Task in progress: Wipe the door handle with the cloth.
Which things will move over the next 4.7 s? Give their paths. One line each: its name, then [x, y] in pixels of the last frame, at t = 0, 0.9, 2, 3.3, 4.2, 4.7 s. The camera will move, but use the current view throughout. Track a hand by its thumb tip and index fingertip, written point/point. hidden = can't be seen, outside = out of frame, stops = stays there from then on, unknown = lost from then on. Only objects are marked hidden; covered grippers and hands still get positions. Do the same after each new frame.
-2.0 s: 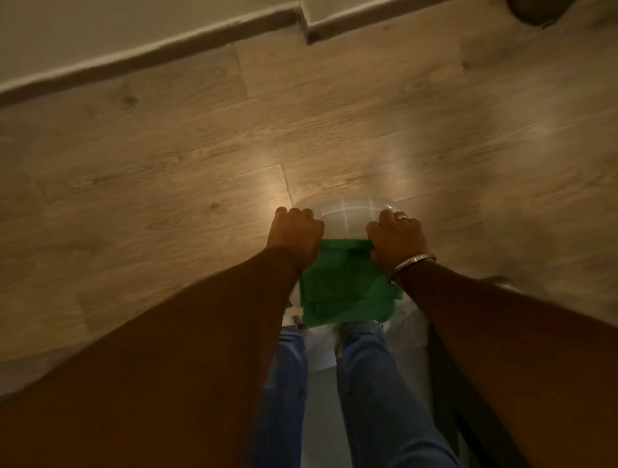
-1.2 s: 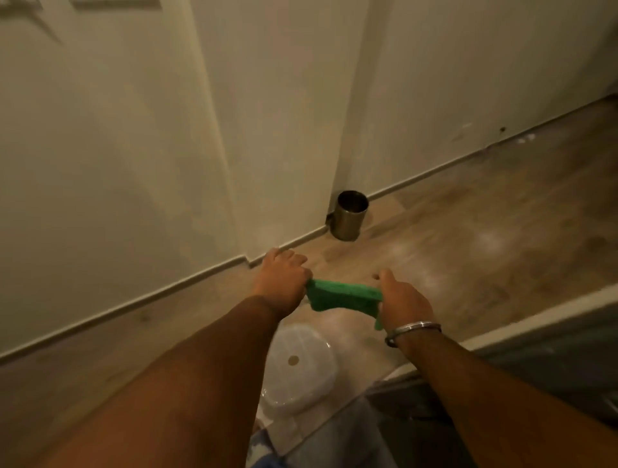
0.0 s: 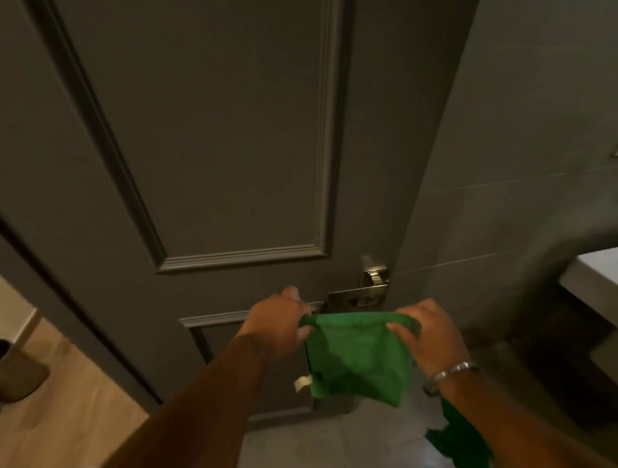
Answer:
green cloth with white tag: [358, 354] [352, 298] [332, 305] [366, 302] [315, 308] [317, 311]
left hand: [313, 325]/[308, 315] [301, 219]/[326, 184] [299, 214]/[320, 178] [296, 212]/[319, 177] stops
right hand: [391, 326]/[395, 318] [375, 308]/[366, 284] [351, 308]/[346, 287] [401, 302]/[382, 284] [346, 309]/[343, 305] [342, 308]/[338, 298]

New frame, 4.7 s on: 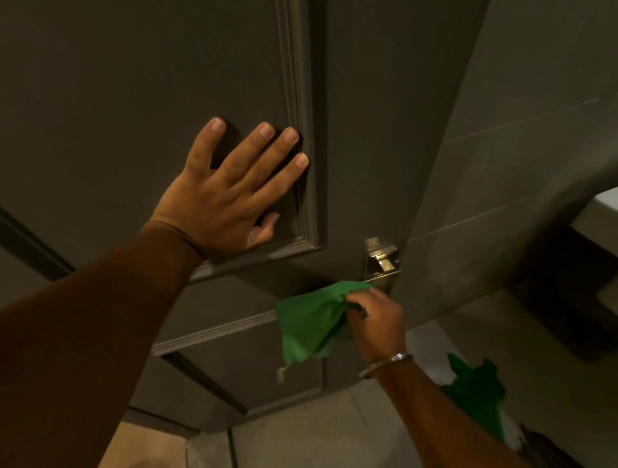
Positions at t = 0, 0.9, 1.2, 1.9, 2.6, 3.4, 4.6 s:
green cloth with white tag: [317, 317] [364, 295] [387, 302] [314, 315] [337, 309] [330, 311] [287, 318]
right hand: [348, 310]/[341, 299] [389, 282]/[379, 260] [418, 285]/[407, 275] [339, 311]/[335, 310] [363, 318]/[354, 275] [347, 301]/[342, 283] [309, 308]/[306, 298]

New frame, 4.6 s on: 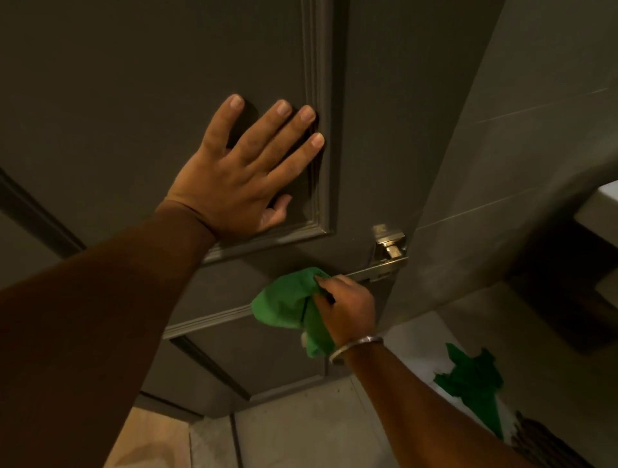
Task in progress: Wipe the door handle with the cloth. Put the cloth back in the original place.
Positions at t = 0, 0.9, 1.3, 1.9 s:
green cloth with white tag: [296, 303] [143, 389] outside outside
left hand: [281, 185]/[309, 125] [113, 455]/[87, 454] outside outside
right hand: [318, 294]/[315, 284] [163, 382]/[123, 346] outside outside

